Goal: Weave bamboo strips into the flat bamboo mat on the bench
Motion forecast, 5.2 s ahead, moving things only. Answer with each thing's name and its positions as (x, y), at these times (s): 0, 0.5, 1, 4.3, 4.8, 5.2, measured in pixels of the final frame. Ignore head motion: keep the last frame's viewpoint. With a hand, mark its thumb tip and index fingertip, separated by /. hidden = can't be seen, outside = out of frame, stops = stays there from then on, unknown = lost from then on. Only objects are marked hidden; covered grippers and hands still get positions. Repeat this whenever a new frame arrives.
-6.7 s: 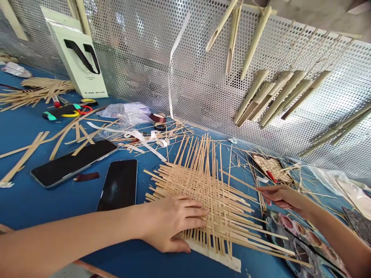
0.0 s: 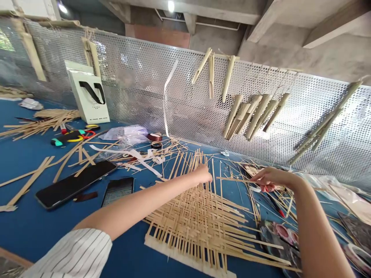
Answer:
long thin bamboo strip: (250, 181) (258, 179) (264, 177) (263, 178) (274, 180) (281, 181)
woven bamboo mat: (191, 215) (191, 215) (198, 207) (200, 208) (197, 204) (198, 204)
left hand: (213, 183)/(206, 169) (213, 187)/(210, 176) (221, 178)/(224, 167) (227, 170)/(226, 169) (230, 168)/(227, 168) (227, 175)/(227, 166)
right hand: (261, 184)/(249, 184) (269, 184)/(256, 182) (276, 181)/(263, 181) unknown

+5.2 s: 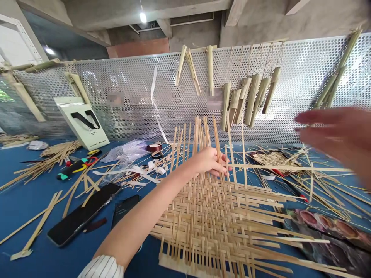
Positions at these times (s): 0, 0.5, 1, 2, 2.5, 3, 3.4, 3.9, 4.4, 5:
long thin bamboo strip: (290, 168) (253, 166) (248, 167) (246, 166) (242, 166) stops
left hand: (229, 173)/(227, 163) (230, 173)/(228, 163) (230, 172)/(229, 164) (229, 172)/(228, 164) (228, 173)/(229, 163) (227, 173)/(229, 161) (226, 172)/(229, 163) (224, 172)/(229, 162) (222, 172)/(229, 159) (221, 168)/(223, 156)

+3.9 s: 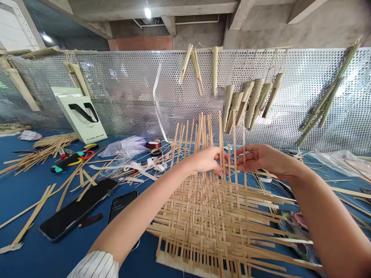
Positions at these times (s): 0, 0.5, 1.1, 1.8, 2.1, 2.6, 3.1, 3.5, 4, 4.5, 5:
left hand: (226, 171)/(231, 162) (224, 171)/(231, 159) (223, 168)/(224, 156) (216, 150)/(205, 130) (214, 154)/(206, 140) (218, 157)/(204, 137) (217, 162)/(218, 147) (216, 162)/(218, 148) (216, 163)/(216, 156) (215, 162)/(213, 158) (215, 162)/(217, 158)
right hand: (242, 170)/(234, 157) (241, 171)/(236, 161) (240, 169)/(234, 157) (239, 169)/(236, 159) (239, 170)/(235, 160) (238, 169)/(235, 159) (237, 168)/(231, 153) (236, 167)/(230, 154) stops

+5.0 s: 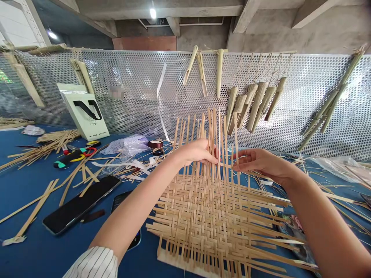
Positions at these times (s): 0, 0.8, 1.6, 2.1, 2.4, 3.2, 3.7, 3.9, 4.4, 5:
right hand: (236, 169)/(231, 160) (236, 169)/(233, 161) (238, 171)/(232, 160) (236, 170)/(232, 161) (236, 169)/(232, 160) (235, 169)/(230, 160) (230, 168)/(230, 162) stops

